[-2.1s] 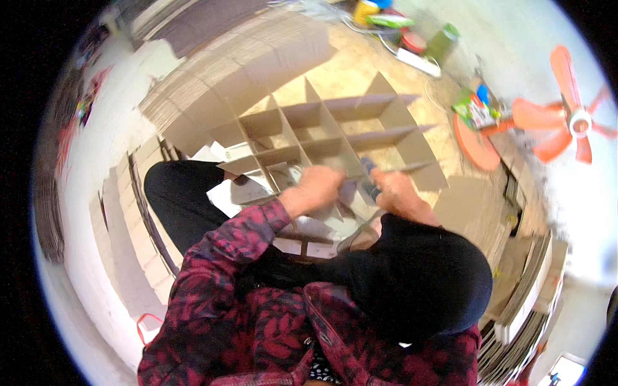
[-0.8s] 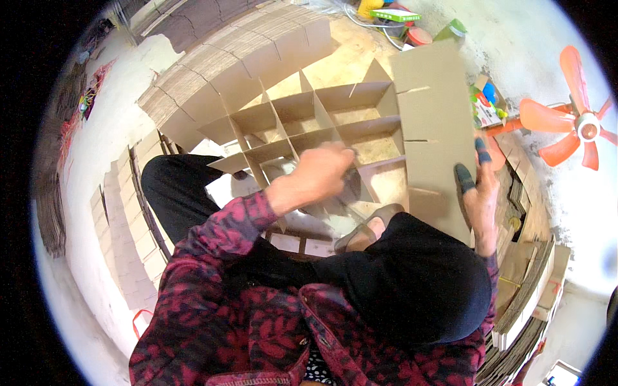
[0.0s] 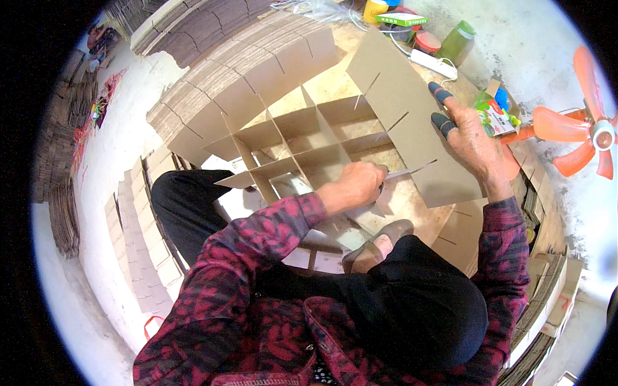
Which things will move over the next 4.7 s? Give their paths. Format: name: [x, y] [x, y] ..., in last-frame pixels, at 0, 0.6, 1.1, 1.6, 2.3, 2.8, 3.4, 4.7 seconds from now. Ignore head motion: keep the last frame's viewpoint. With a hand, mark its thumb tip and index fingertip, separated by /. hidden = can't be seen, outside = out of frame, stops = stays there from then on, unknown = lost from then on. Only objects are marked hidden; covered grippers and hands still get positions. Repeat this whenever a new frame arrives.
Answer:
cardboard divider grid: [304, 154] [303, 157] [319, 152] [325, 149] [359, 195] [286, 91] [165, 242] hidden
short slotted cardboard strip: [410, 118] [394, 119] [372, 129] [381, 145] hidden hidden hidden hidden
left hand: [373, 187]/[374, 181] [370, 192]/[371, 188] [374, 188]/[373, 182] [361, 192]/[375, 180] [303, 188]/[324, 174] [225, 105]/[218, 94] [139, 228]/[129, 219] [295, 82]/[298, 77]
right hand: [441, 119]/[436, 93] [432, 130]/[424, 110] [402, 146]/[394, 134] [405, 150]/[400, 140] [384, 232]/[387, 218] [443, 277]/[457, 270] [478, 224]/[492, 213] [385, 80]/[379, 50]

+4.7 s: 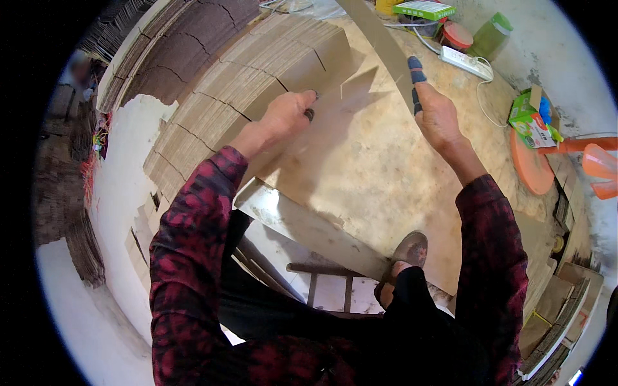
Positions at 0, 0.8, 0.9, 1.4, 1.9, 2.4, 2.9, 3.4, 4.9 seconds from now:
short slotted cardboard strip: [384, 48] [417, 74] [419, 73] [413, 100] [406, 101] [430, 105] [450, 111] [447, 113] [432, 155]
long slotted cardboard strip: [295, 135] [355, 142] [360, 146] [331, 172] [326, 167] [354, 178] [373, 184] [369, 191] [374, 223]
long slotted cardboard strip: hidden hidden hidden hidden [286, 119] [320, 117] [343, 126] [347, 153] [379, 187]
long slotted cardboard strip: hidden hidden hidden hidden hidden hidden [327, 130] [327, 130] [354, 145]
left hand: [304, 113]/[308, 105] [388, 135]/[391, 125] [400, 139]/[402, 129] [292, 75]/[289, 61] [285, 105]/[285, 101] [311, 114]/[322, 106] [359, 132]/[360, 126] [411, 127]/[416, 120] [385, 120]/[393, 113]
right hand: [421, 104]/[413, 65] [446, 151]/[446, 111] [451, 158]/[455, 124] [444, 130]/[444, 107] [433, 133]/[429, 98] [454, 149]/[455, 106] [467, 158]/[472, 113] [467, 167]/[465, 153] [447, 174]/[443, 136]

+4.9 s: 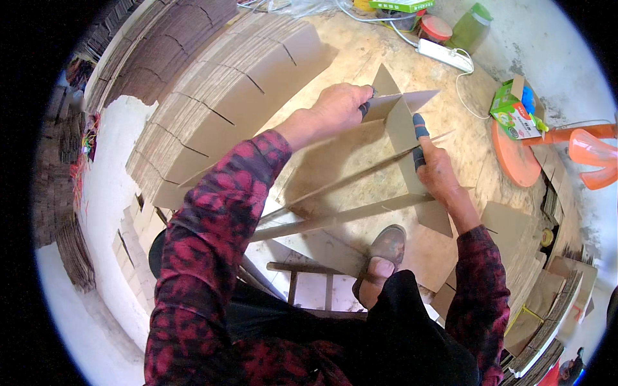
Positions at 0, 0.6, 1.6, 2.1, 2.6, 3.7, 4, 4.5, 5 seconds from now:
short slotted cardboard strip: [408, 145] [471, 115] [481, 160] hidden hidden [475, 155] [479, 153] [470, 122] [472, 124]
long slotted cardboard strip: [348, 215] [402, 189] [406, 225] [367, 235] [374, 235] [341, 248] [341, 248] [342, 234] [341, 242]
long slotted cardboard strip: [352, 179] [388, 152] [371, 178] [346, 185] [346, 190] [312, 199] [317, 203] [306, 198] [306, 208]
long slotted cardboard strip: [314, 130] [348, 110] [324, 161] [314, 157] [321, 151] [268, 153] [268, 153] [284, 144] [287, 153]
short slotted cardboard strip: hidden [472, 282] [526, 262] [431, 180] [424, 224] [319, 242] [325, 229] [316, 200] [308, 216]
left hand: [356, 110]/[365, 103] [296, 240]/[302, 225] [322, 251]/[326, 245] [319, 247]/[322, 240] [322, 244]/[323, 237] [290, 211]/[290, 196] [301, 207]/[305, 192] [261, 151]/[264, 141] [267, 158]/[268, 151]
right hand: [424, 164]/[419, 125] [495, 132]/[493, 116] [487, 288]/[502, 283] [475, 185]/[467, 181] [473, 217]/[471, 204] [415, 251]/[402, 208] [406, 250]/[398, 211] [402, 244]/[390, 208] [397, 251]/[386, 230]

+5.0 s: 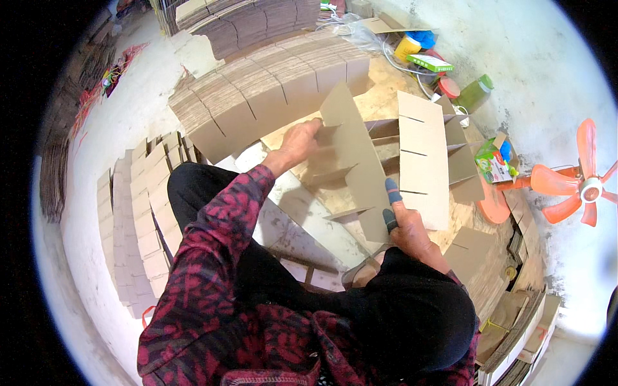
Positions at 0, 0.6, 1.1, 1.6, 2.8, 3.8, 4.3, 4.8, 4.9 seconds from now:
short slotted cardboard strip: [460, 147] [462, 163] [461, 161] [466, 164] hidden [431, 159] [439, 163] [425, 170] [431, 169]
long slotted cardboard strip: [352, 212] [363, 211] [362, 208] [397, 203] [356, 221] [355, 225] [384, 209] [372, 211] [383, 211]
long slotted cardboard strip: [333, 178] [388, 158] [383, 164] [379, 167] [326, 188] [331, 190] [374, 176] [354, 178] [362, 179]
long slotted cardboard strip: [330, 135] [377, 134] [371, 135] [371, 134] [311, 155] [307, 157] [353, 146] [336, 148] [346, 147]
short slotted cardboard strip: [357, 162] [360, 165] [355, 168] [349, 172] [287, 183] [283, 182] [286, 181] [277, 186] [286, 184]
short slotted cardboard strip: [423, 159] [423, 159] [423, 159] [423, 159] [386, 162] [354, 175] [330, 184] [317, 170] [326, 171]
left hand: [311, 135]/[315, 130] [338, 194]/[346, 181] [332, 217]/[340, 210] [335, 218]/[339, 212] [330, 227]/[331, 221] [332, 233]/[335, 224] [326, 224]/[330, 218] [357, 218]/[362, 211] [356, 220]/[360, 213]
right hand: [396, 226]/[391, 206] [394, 211]/[392, 186] [388, 211]/[381, 192] [379, 220]/[367, 192] [428, 184]/[429, 162] [396, 196]/[382, 168] [357, 219]/[355, 209] [450, 295]/[465, 287] [453, 301]/[467, 294]

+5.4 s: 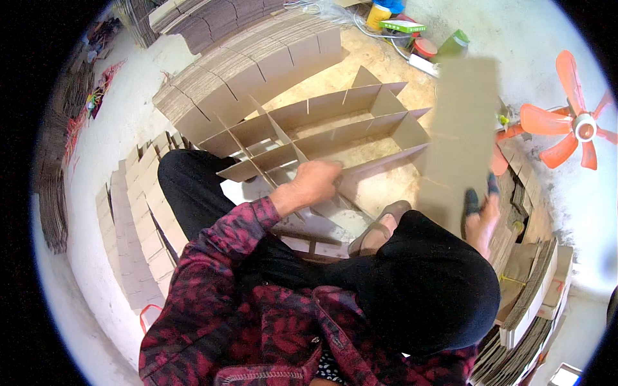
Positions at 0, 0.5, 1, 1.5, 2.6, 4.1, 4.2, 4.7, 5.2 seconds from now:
short slotted cardboard strip: [398, 118] [388, 101] [378, 86] [395, 112] [408, 138] [392, 106] [393, 113] [417, 143] hidden
long slotted cardboard strip: [352, 174] [351, 179] [354, 175] [348, 176] [378, 175] [375, 177] [377, 178] [353, 181] [377, 180]
long slotted cardboard strip: [333, 138] [315, 146] [308, 153] [315, 144] [338, 143] [320, 150] [321, 149] [340, 145] hidden
long slotted cardboard strip: [309, 111] [290, 116] [285, 120] [289, 114] [321, 112] [298, 117] [299, 117] [331, 111] hidden
short slotted cardboard strip: [253, 162] [249, 160] [252, 160] [249, 159] [250, 159] [245, 161] [246, 161] [285, 143] hidden
short slotted cardboard strip: [292, 150] [287, 145] [286, 144] [286, 140] [288, 151] [286, 151] [286, 150] [328, 141] hidden
short slotted cardboard strip: [461, 143] [354, 107] [353, 114] [343, 131] [325, 139] [322, 133] [323, 134] hidden hidden
short slotted cardboard strip: hidden hidden hidden [471, 194] [473, 214] [379, 123] [369, 123] [389, 138] hidden
left hand: [326, 182]/[329, 175] [329, 187]/[332, 177] [333, 188]/[335, 179] [332, 186]/[333, 178] [363, 178]/[365, 173] [363, 182]/[362, 180] [363, 182]/[362, 179] [261, 229]/[286, 204] [312, 163]/[336, 151]
right hand: [473, 192]/[487, 177] [395, 122]/[388, 96] [402, 135]/[391, 109] [377, 148]/[363, 131] [482, 253]/[488, 251] [411, 144]/[401, 124] [403, 157]/[392, 140] [373, 133]/[372, 123] [384, 217]/[386, 200]

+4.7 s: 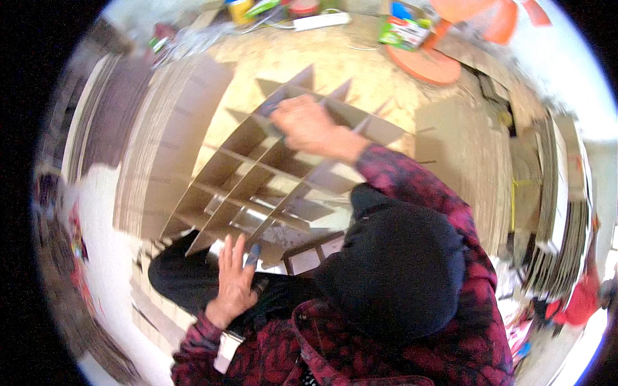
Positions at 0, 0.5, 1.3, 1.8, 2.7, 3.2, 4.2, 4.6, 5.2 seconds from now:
long slotted cardboard strip: [304, 188] [327, 171] [326, 160] [329, 155] [76, 246] [147, 322] hidden hidden hidden
short slotted cardboard strip: hidden hidden hidden hidden hidden hidden [245, 29] [240, 38] [222, 55]
long slotted cardboard strip: hidden hidden hidden hidden hidden hidden [189, 123] [190, 119] [202, 139]
left hand: [254, 279]/[258, 248] [261, 193]/[273, 169] [260, 184]/[266, 173] [255, 174]/[260, 167] [92, 306]/[76, 292] [158, 347]/[144, 344] [191, 103]/[187, 93] [181, 111]/[177, 106] [219, 111]/[221, 102]
right hand: [293, 131]/[286, 122] [353, 204]/[345, 187] [561, 249]/[550, 240] [560, 236]/[551, 228] [428, 215]/[440, 194] [433, 187]/[445, 168] [291, 50]/[287, 38] [269, 51]/[267, 36] [261, 74]/[243, 37]

